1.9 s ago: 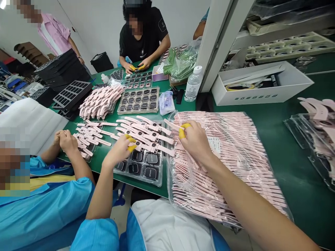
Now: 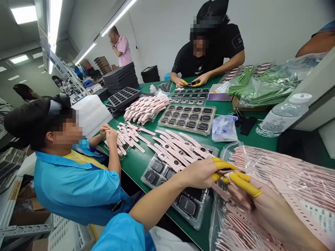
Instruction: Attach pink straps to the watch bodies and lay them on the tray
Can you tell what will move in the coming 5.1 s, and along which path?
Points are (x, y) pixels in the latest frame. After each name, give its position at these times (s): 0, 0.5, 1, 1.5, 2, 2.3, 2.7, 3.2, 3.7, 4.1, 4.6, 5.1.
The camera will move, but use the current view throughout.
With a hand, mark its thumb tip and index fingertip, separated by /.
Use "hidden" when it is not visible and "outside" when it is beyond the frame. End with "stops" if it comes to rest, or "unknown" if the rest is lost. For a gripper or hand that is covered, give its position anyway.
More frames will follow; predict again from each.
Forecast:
square smartwatch body: (224, 172) (223, 170) (224, 169) (215, 160) (204, 150) (220, 166) (223, 167) (225, 166) (226, 168) (226, 169) (207, 163) (210, 174)
pink perforated strap: (233, 185) (231, 181) (239, 184) (219, 185) (218, 166) (232, 177) (227, 195) (229, 191) (228, 191) (222, 193) (186, 151) (181, 153)
left hand: (220, 175)/(240, 169) (226, 180)/(235, 169) (230, 179)/(235, 167) (226, 166)/(219, 161) (212, 155)/(210, 148) (220, 169)/(232, 164) (216, 173)/(239, 166) (219, 170)/(236, 162) (224, 175)/(240, 168) (226, 175)/(240, 168) (194, 158)/(205, 152) (195, 166)/(207, 159)
right hand: (229, 176)/(233, 187) (228, 174)/(245, 191) (231, 170)/(241, 191) (232, 170)/(225, 181) (231, 171)/(227, 170) (250, 168)/(248, 172) (225, 173)/(230, 183) (234, 172)/(234, 176) (233, 171)/(233, 177) (232, 170)/(233, 177) (231, 174)/(222, 175) (220, 181)/(219, 190)

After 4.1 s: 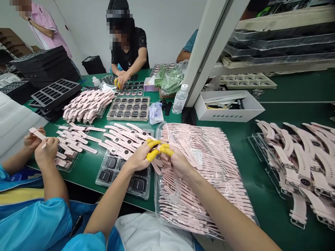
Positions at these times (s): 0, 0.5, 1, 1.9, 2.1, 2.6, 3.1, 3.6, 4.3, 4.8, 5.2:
square smartwatch body: (155, 147) (143, 147) (145, 156) (134, 155) (136, 163) (140, 170) stops
pink perforated strap: (157, 166) (129, 143) (126, 146) (121, 151) (122, 157) (126, 158) (126, 158) hidden hidden hidden hidden
square smartwatch body: hidden hidden hidden hidden hidden hidden hidden (157, 137) (160, 143) (159, 147) (157, 144)
pink perforated strap: hidden hidden hidden hidden hidden hidden (184, 144) (167, 151) (170, 154) stops
left hand: (156, 152)/(163, 143) (135, 147)/(142, 138) (137, 153)/(144, 144) (113, 153)/(123, 149) (121, 157)/(126, 159) (125, 162)/(123, 162) (122, 166)/(122, 169) (157, 141)/(161, 134) (158, 147)/(166, 138) (159, 151)/(165, 147) (161, 147)/(162, 137)
right hand: (158, 147)/(160, 152) (157, 151)/(154, 153) (152, 159)/(153, 165) (155, 165)/(156, 169) (158, 173)/(155, 173) (167, 150)/(166, 149) (186, 139)/(187, 139) (162, 142)/(163, 147) (164, 142)/(166, 148) (161, 144)/(165, 151) (164, 141)/(164, 148)

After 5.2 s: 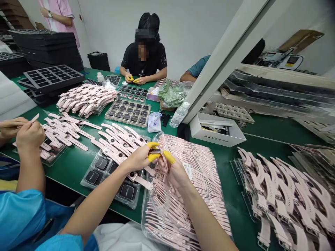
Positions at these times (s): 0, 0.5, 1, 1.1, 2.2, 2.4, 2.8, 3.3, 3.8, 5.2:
square smartwatch body: (154, 151) (149, 146) (145, 142) (153, 149) (157, 156) (157, 154) (147, 142) (128, 158) (121, 171) hidden
pink perforated strap: (165, 163) (161, 163) (153, 162) (155, 166) (157, 171) (154, 173) (136, 164) (115, 153) (108, 163) hidden
left hand: (157, 155)/(160, 146) (156, 147)/(152, 145) (149, 142)/(149, 138) (154, 151)/(159, 145) (156, 160)/(164, 154) (157, 157)/(165, 153) (148, 147)/(156, 139) (120, 154)/(122, 155) (107, 163)/(109, 167) (131, 153)/(130, 148)
right hand: (163, 150)/(160, 157) (159, 153)/(154, 161) (159, 153)/(160, 158) (158, 154)/(159, 159) (158, 155)/(160, 161) (159, 155)/(159, 160) (159, 156)/(157, 159) (145, 170)/(140, 164) (133, 183)/(132, 184) (164, 153)/(157, 161)

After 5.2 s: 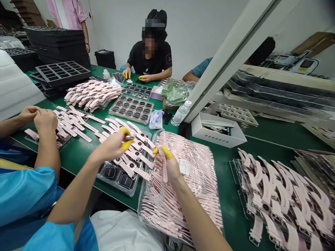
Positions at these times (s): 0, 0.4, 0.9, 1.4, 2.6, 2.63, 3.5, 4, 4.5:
square smartwatch body: (128, 138) (156, 147) (156, 146) (154, 147) (138, 129) (138, 129) (151, 140) (150, 141) (149, 137)
pink perforated strap: (164, 165) (160, 159) (160, 157) (159, 158) (148, 145) (148, 145) (152, 155) (152, 157) (153, 154)
left hand: (132, 143)/(132, 140) (150, 151)/(163, 145) (152, 149)/(162, 143) (154, 149)/(162, 144) (144, 129)/(138, 127) (145, 129)/(139, 128) (149, 142)/(155, 137) (151, 143)/(157, 138) (149, 140)/(154, 134)
right hand: (162, 145)/(156, 153) (156, 148)/(157, 154) (159, 146)/(160, 153) (159, 146)/(161, 154) (182, 138)/(183, 143) (184, 137)/(184, 141) (152, 141)/(154, 147) (181, 129)/(181, 131) (158, 133)/(158, 138)

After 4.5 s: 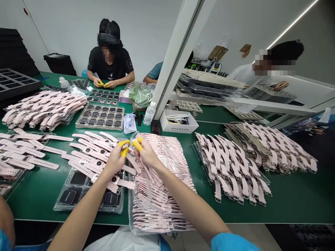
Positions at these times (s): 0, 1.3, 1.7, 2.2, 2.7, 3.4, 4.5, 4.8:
square smartwatch body: (126, 146) (130, 153) (130, 147) (102, 165) (96, 180) (96, 180) hidden hidden
pink perforated strap: (133, 162) (132, 169) (132, 159) (87, 166) (84, 168) (80, 170) hidden hidden
square smartwatch body: hidden hidden hidden hidden hidden (103, 204) (118, 142) (116, 139)
pink perforated strap: hidden hidden hidden hidden hidden (145, 143) (145, 135) (149, 146)
left hand: (127, 149)/(130, 142) (131, 156)/(137, 149) (125, 152)/(132, 140) (82, 165)/(90, 164) unknown
right hand: (133, 140)/(135, 145) (132, 154)/(135, 157) (135, 151)/(136, 155) (140, 148)/(140, 149) (142, 165)/(148, 162) (147, 142)/(149, 145) (149, 141)/(149, 140) (146, 141)/(147, 143)

